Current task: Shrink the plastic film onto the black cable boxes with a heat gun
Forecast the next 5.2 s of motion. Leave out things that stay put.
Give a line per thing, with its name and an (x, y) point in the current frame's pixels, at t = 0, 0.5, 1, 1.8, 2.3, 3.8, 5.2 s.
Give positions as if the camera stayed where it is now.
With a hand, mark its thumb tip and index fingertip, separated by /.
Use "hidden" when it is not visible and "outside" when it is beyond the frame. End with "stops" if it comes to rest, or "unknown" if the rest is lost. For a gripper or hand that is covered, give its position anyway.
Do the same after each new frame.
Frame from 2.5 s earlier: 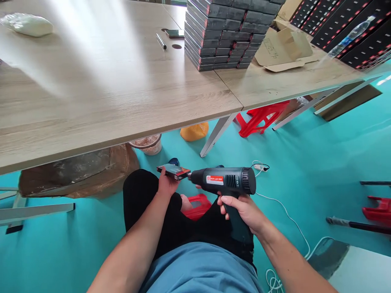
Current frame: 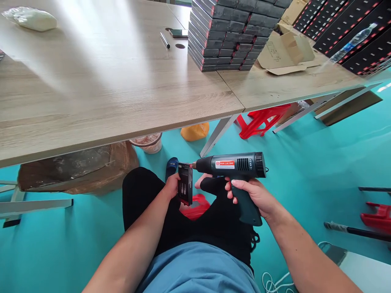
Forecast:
dark heat gun: (235, 166) (227, 180) (250, 179) (231, 172) (230, 167) (237, 170) (228, 172)
film-wrapped black cable box: (185, 183) (183, 180) (184, 177) (185, 174) (189, 174) (186, 168) (181, 169)
right hand: (231, 181)/(226, 181) (223, 200)/(222, 201) (245, 191)/(240, 190) (223, 193)/(219, 191) (224, 186)/(224, 189) (233, 185)/(229, 184) (226, 187)/(223, 187)

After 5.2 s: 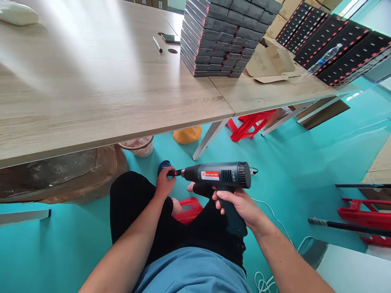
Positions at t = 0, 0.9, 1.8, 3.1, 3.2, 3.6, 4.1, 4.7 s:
dark heat gun: (221, 176) (221, 169) (209, 183) (212, 195) (215, 192) (224, 168) (206, 176) (214, 165)
film-wrapped black cable box: (175, 173) (174, 171) (170, 177) (172, 180) stops
left hand: (174, 178)/(176, 170) (173, 177)/(174, 169) (166, 175)/(170, 170) (166, 166)/(179, 167) (166, 166)/(180, 167) (170, 170)/(183, 172) stops
right hand: (219, 191)/(216, 190) (218, 186)/(215, 187) (208, 204)/(208, 206) (215, 210)/(216, 210) (216, 209)/(216, 209) (223, 175)/(220, 176) (209, 194)/(208, 194) (212, 186)/(213, 187)

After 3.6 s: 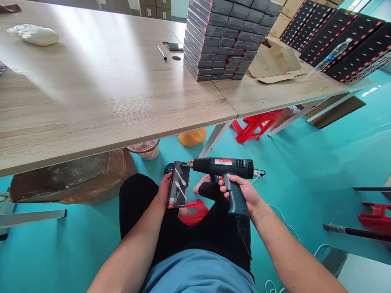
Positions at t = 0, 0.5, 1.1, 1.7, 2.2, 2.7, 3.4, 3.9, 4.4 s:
dark heat gun: (227, 168) (209, 177) (216, 166) (208, 201) (219, 181) (227, 188) (231, 186) (239, 183) (218, 167)
film-wrapped black cable box: (179, 185) (178, 184) (179, 182) (177, 180) (174, 178) (171, 177) (174, 177) (173, 179) (179, 183)
left hand: (174, 172)/(187, 173) (173, 173)/(183, 174) (172, 172)/(183, 171) (169, 170)/(180, 168) (163, 173)/(170, 170) (167, 175)/(171, 170) (169, 178)/(171, 171) (169, 178)/(170, 173) (174, 181)/(176, 175)
right hand: (226, 176)/(223, 177) (212, 195)/(210, 195) (215, 187)/(215, 188) (214, 216)/(213, 216) (209, 201)/(207, 203) (222, 204)/(219, 206) (226, 200)/(222, 200) (233, 198)/(227, 197) (212, 184)/(211, 188)

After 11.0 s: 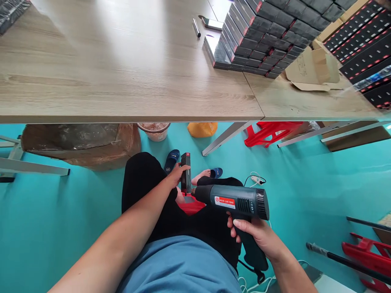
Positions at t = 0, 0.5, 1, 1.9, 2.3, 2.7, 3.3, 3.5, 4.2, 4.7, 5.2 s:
dark heat gun: (235, 201) (226, 180) (221, 199) (241, 178) (220, 185) (235, 186) (248, 179) (248, 177) (235, 170) (235, 165) (243, 161)
right hand: (233, 219)/(227, 216) (219, 193)/(217, 192) (220, 220)/(224, 220) (234, 190)/(227, 189) (216, 199)/(213, 201) (231, 199)/(225, 198) (242, 188)/(237, 186) (242, 186)/(235, 185) (224, 192)/(223, 197) (230, 181)/(225, 181) (230, 177)/(226, 180)

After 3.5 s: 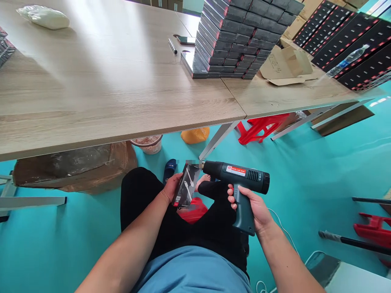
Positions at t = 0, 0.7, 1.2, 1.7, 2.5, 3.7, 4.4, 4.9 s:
dark heat gun: (241, 177) (226, 171) (225, 167) (232, 162) (223, 191) (223, 190) (226, 182) (233, 184)
film-wrapped black cable box: (187, 185) (187, 186) (184, 185) (188, 184) (184, 179) (172, 171) stops
left hand: (183, 174)/(192, 177) (183, 173)/(190, 175) (182, 172)/(190, 175) (181, 172)/(190, 175) (178, 169)/(188, 170) (165, 164)/(172, 163) stops
right hand: (237, 186)/(230, 186) (218, 195)/(219, 200) (222, 183)/(218, 184) (223, 179)/(220, 182) (225, 212)/(227, 214) (222, 207)/(217, 209) (217, 199)/(215, 202) (224, 196)/(220, 196)

